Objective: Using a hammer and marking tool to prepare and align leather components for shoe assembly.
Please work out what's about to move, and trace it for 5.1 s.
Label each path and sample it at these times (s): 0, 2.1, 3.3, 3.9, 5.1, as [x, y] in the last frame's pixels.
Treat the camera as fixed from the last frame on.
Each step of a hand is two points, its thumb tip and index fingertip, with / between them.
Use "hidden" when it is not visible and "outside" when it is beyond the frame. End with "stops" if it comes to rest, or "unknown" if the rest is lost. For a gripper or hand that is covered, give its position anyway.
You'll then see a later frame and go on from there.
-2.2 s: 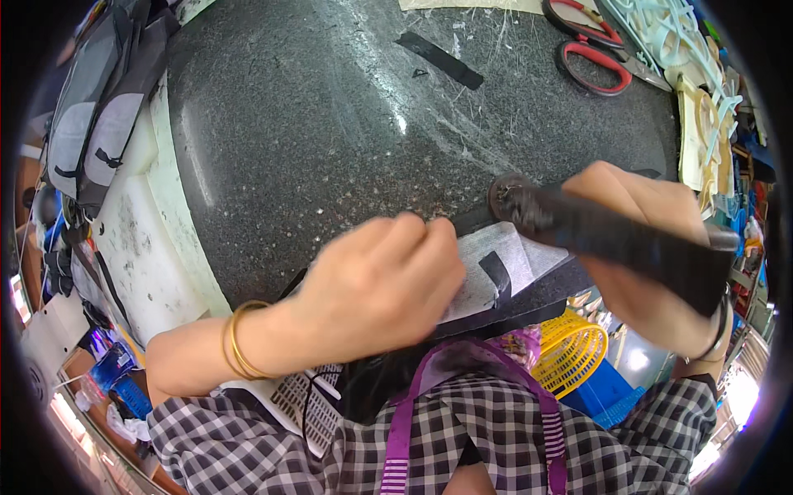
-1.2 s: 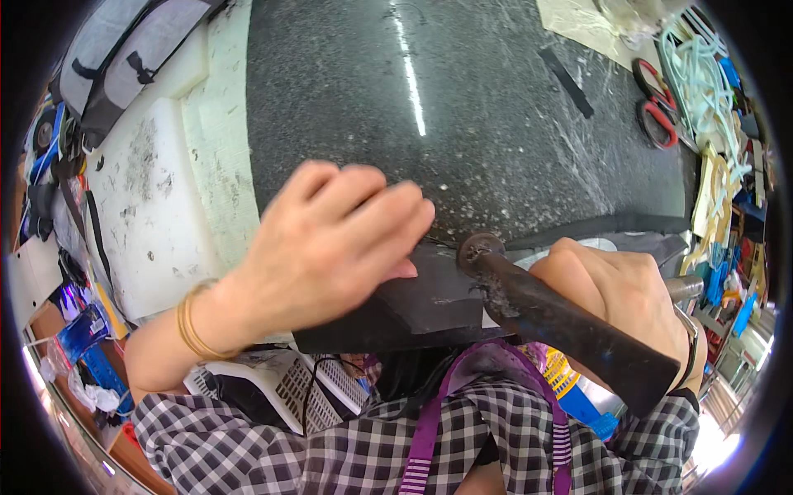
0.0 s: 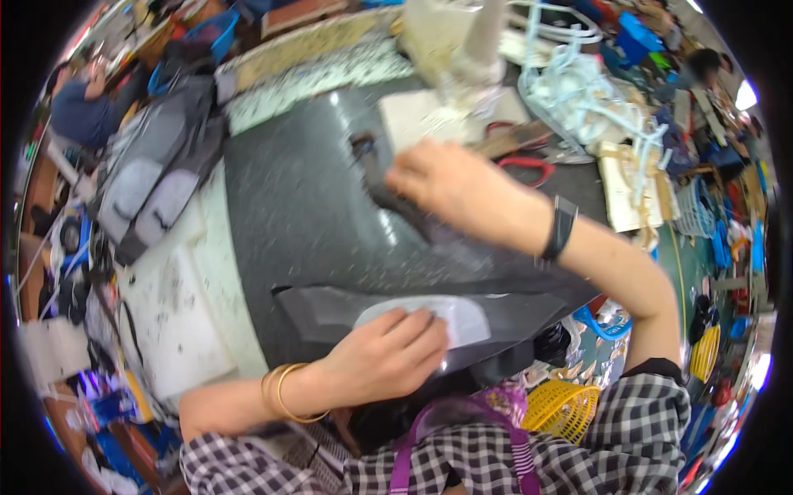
black leather shoe upper with grey patch: [428, 319] [389, 301] [391, 304] [390, 316] [381, 307]
pale blue foam strip: hidden [378, 310] [406, 313] [405, 325] [385, 317]
left hand: [422, 354]/[443, 341] [375, 367]/[366, 324] [401, 362]/[406, 335] [461, 384]/[454, 343] [490, 359]/[500, 340]
right hand: [419, 213]/[412, 194] [379, 309]/[395, 322] [480, 330]/[505, 312] [507, 328]/[528, 317] [530, 316]/[521, 294]

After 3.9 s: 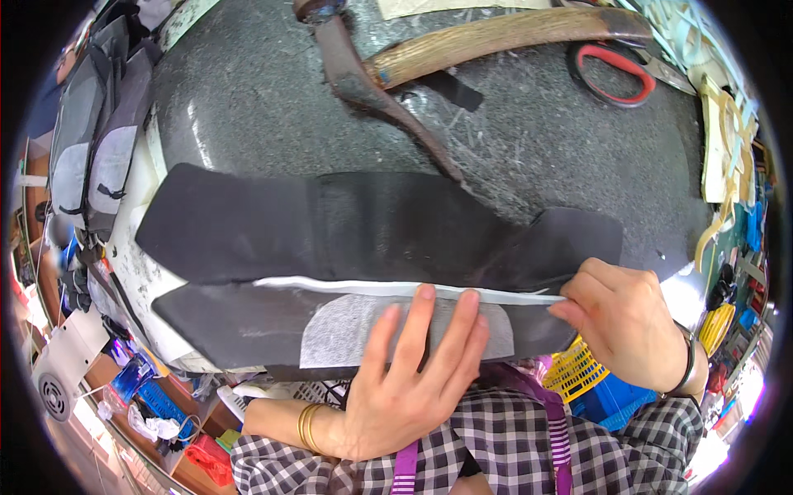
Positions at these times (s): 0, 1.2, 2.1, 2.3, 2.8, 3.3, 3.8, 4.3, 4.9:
black leather shoe upper with grey patch: [390, 272] [375, 268] [362, 293] [394, 315] [413, 314] [393, 318] [382, 321] [423, 320] [437, 352]
pale blue foam strip: [409, 290] [379, 283] [345, 299] hidden hidden hidden hidden hidden hidden
left hand: [474, 371]/[474, 323] [517, 343]/[535, 321] [329, 362]/[345, 332] [345, 368]/[345, 334] [322, 316]/[294, 304] [291, 321]/[300, 298] [252, 319]/[264, 310] [352, 370]/[381, 327] [389, 401]/[406, 379]
right hand: [548, 314]/[579, 307] [583, 312]/[580, 281] [484, 380]/[462, 320] [473, 364]/[446, 316] [403, 355]/[391, 331] [412, 371]/[407, 370] [392, 368]/[400, 362] [484, 379]/[449, 350] [517, 359]/[493, 345]

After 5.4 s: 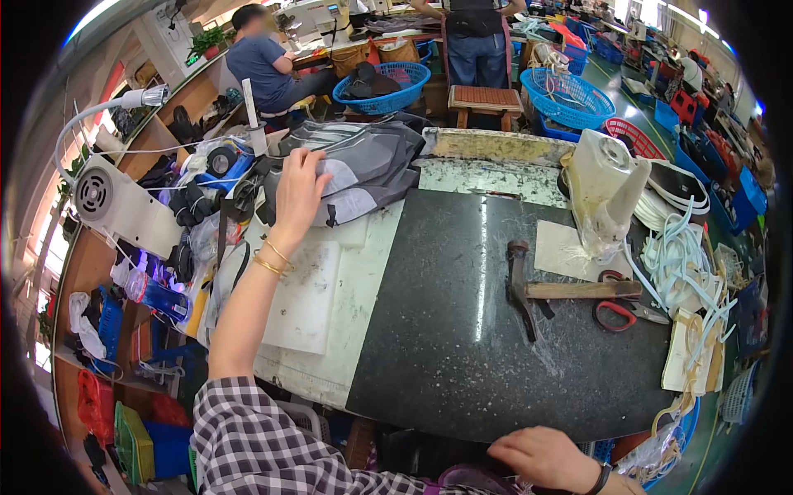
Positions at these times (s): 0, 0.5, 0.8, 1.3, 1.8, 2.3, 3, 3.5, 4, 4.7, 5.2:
wooden-handled hammer: [543, 291] [543, 291] [543, 291] [577, 364] [565, 443] [595, 415] [571, 425] [545, 441] [537, 443] [513, 437] [570, 419]
black leather shoe upper with grey patch: [337, 171] [336, 212] [385, 422] [438, 443] [474, 419] [476, 414] [512, 421] [495, 428] [477, 426] [454, 428] [502, 417]
left hand: [328, 176]/[316, 150] [350, 256]/[341, 238] [353, 418]/[366, 390] [471, 431]/[469, 417] [526, 400]/[537, 387] [518, 396]/[532, 391] [477, 414]/[500, 408] [457, 412]/[485, 402] [442, 413]/[469, 405] [422, 414]/[429, 408] [475, 404]/[491, 395]
right hand: [508, 464]/[490, 450] [439, 289]/[409, 269] [502, 277]/[490, 260] [553, 382]/[555, 342] [566, 447]/[565, 417] [582, 418]/[587, 406] [547, 420]/[569, 410] [530, 433]/[547, 422] [532, 433]/[539, 425] [492, 428]/[512, 420] [551, 410]/[558, 399]

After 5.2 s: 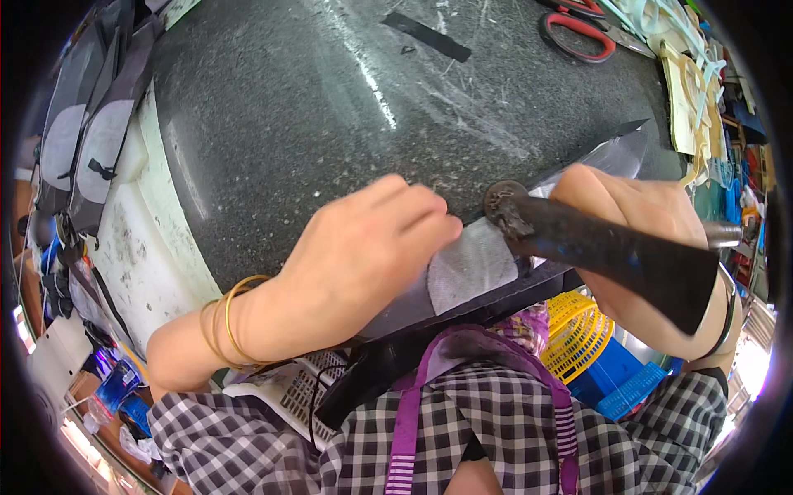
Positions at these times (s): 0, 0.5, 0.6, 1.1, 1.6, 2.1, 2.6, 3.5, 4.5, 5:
wooden-handled hammer: [601, 247] [565, 315] [552, 277] [539, 279] [501, 272] [457, 59] [467, 39] stops
black leather shoe upper with grey patch: [477, 262] [459, 283] [448, 280] [454, 290] [439, 298] [477, 274] [434, 273] [470, 167] [469, 192] [442, 192]
pale blue foam strip: hidden hidden hidden hidden hidden hidden hidden hidden [451, 223] [432, 208]
left hand: [422, 259]/[438, 234] [371, 278]/[389, 256] [352, 279]/[364, 258] [358, 282]/[367, 257] [351, 290]/[353, 265] [388, 283]/[397, 262] [401, 301]/[438, 283] [376, 261]/[413, 210] [396, 297]/[392, 235] [449, 284]/[443, 226]
right hand: [561, 241]/[568, 217] [515, 279]/[534, 262] [493, 284]/[512, 262] [503, 292]/[507, 267] [456, 269]/[461, 258] [446, 68]/[442, 50] [518, 277]/[530, 236] unknown

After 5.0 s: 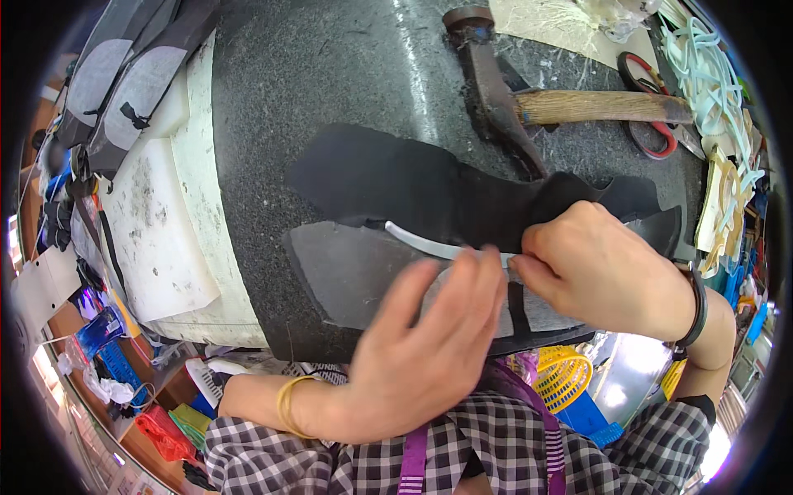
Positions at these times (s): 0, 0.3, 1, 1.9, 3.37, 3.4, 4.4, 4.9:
black leather shoe upper with grey patch: [477, 241] [480, 251] [455, 260] [452, 253] [487, 260] [488, 259] [473, 302] [492, 309]
pale blue foam strip: [465, 254] [480, 266] [476, 281] [478, 273] [443, 261] [446, 259] hidden hidden
left hand: [463, 325]/[472, 274] [450, 322]/[467, 288] [493, 359]/[508, 318] [516, 359]/[545, 316] [498, 353]/[523, 323] [487, 350]/[517, 318] [403, 362]/[413, 333] [351, 252]/[350, 213]
right hand: [530, 271]/[554, 274] [561, 301]/[588, 299] [573, 326]/[602, 319] [596, 295]/[601, 296] [593, 323]/[599, 306] [592, 329]/[596, 311] [518, 349]/[513, 308] [459, 346]/[462, 331]

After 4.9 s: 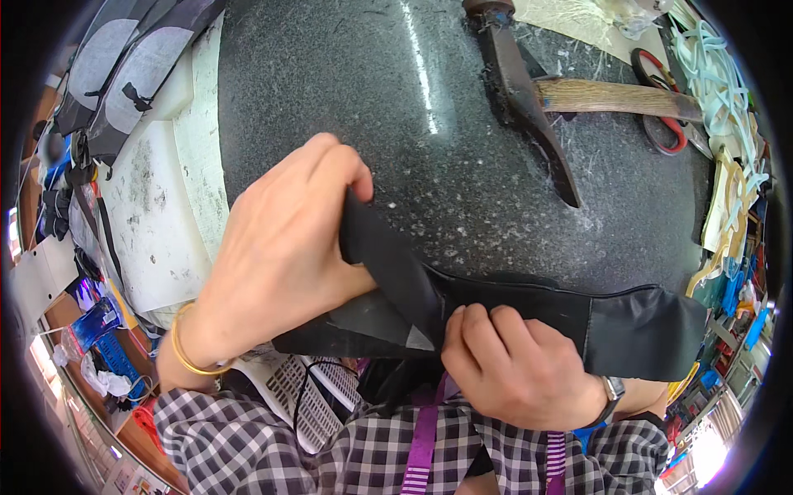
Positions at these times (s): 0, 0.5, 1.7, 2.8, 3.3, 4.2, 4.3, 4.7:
wooden-handled hammer: [564, 95] [564, 95] [564, 95] [564, 95] [660, 307] [672, 261] [653, 280] [657, 309]
black leather shoe upper with grey patch: [508, 303] [484, 301] [504, 302] hidden hidden hidden hidden hidden
black leather shoe upper with grey patch: [99, 56] [99, 56] [99, 56] [125, 97] [437, 321] [417, 307] [420, 309] [528, 305]
left hand: [359, 240]/[360, 197] [326, 266]/[357, 248] [446, 364]/[485, 328] [92, 143]/[82, 117] [448, 314]/[463, 286] [499, 237]/[523, 228] [497, 241]/[525, 231] [495, 275]/[515, 256]
right hand: [469, 342]/[474, 326] [458, 351]/[468, 350] [531, 368]/[531, 340] [592, 221]/[585, 183] [617, 317]/[630, 277] [624, 291]/[630, 273] [624, 278]/[630, 257] [610, 300]/[633, 275]

